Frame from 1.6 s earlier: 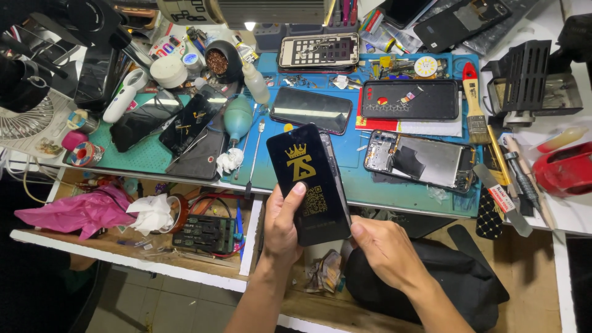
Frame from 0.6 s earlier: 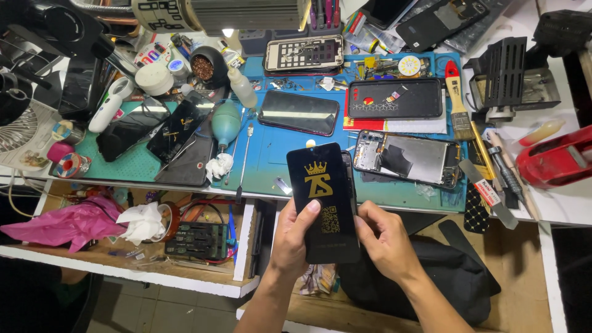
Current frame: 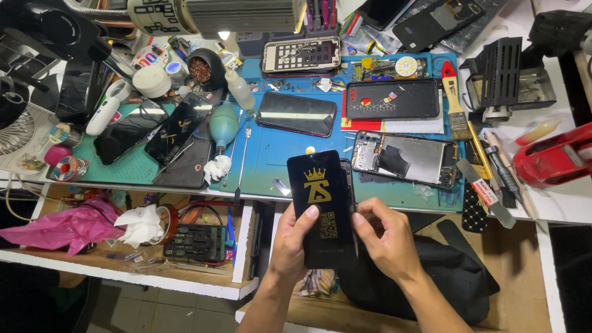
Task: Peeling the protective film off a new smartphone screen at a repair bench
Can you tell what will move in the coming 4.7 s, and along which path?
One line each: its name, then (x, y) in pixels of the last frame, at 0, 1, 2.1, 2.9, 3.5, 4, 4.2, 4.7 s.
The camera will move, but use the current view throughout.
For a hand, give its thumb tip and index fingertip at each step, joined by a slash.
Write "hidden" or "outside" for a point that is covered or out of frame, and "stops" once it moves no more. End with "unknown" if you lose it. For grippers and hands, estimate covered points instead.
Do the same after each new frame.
black phone screen with gold crown logo and its frame: (322, 209) (319, 202) (324, 223) (346, 245) stops
left hand: (314, 208)/(326, 192) (312, 202)/(320, 185) (308, 213)/(321, 221) (330, 227)/(349, 223) stops
right hand: (355, 217)/(358, 218) (352, 217)/(351, 190) (352, 244)/(363, 247) (378, 243)/(354, 180) (378, 246)/(356, 184) (379, 245)/(356, 186) (377, 247)/(356, 183) (379, 246)/(358, 182)

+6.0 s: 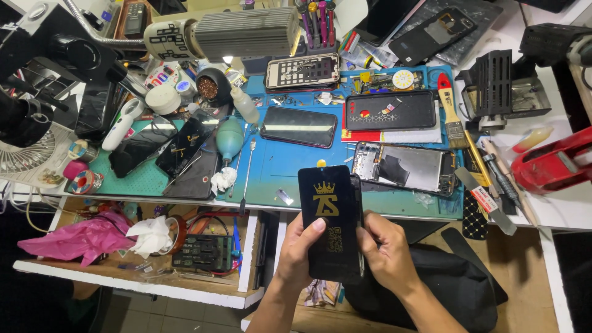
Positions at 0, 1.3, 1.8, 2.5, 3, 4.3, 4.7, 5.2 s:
black phone screen with gold crown logo and its frame: (330, 223) (343, 243) (342, 236) (373, 194) (377, 205) (382, 211) (379, 215) (371, 226)
left hand: (322, 221)/(334, 211) (335, 239)/(347, 232) (335, 233)/(346, 224) (362, 210)/(346, 223) (338, 208)/(350, 193) (346, 227)/(327, 239) (341, 229)/(322, 252) (336, 184)/(322, 195)
right hand: (358, 230)/(378, 246) (378, 215)/(390, 234) (379, 213)/(369, 206) (388, 200)/(366, 187) (405, 198)/(385, 179) (409, 203)/(394, 185) (407, 204)/(392, 189) (395, 209)/(372, 197)

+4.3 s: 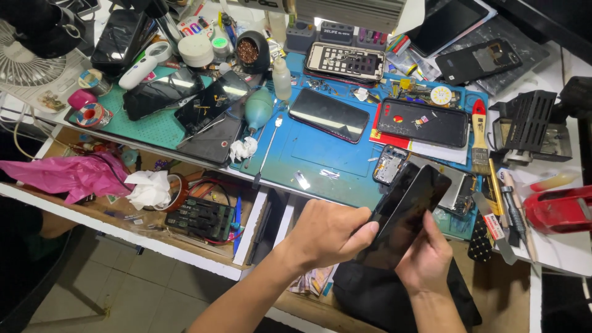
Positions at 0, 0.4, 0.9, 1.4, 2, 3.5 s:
black phone screen with gold crown logo and its frame: (403, 216) (399, 219) (390, 227) (390, 227) (401, 217) (413, 206)
left hand: (371, 223)/(348, 231) (367, 224)/(341, 242) (375, 178)/(355, 186) (383, 175)/(355, 180) (364, 220)/(344, 229) (402, 256)/(388, 187)
right hand: (427, 214)/(414, 194) (424, 215)/(410, 197) (412, 217)/(390, 201) (412, 216)/(391, 198) (424, 211)/(406, 194) (423, 214)/(403, 195)

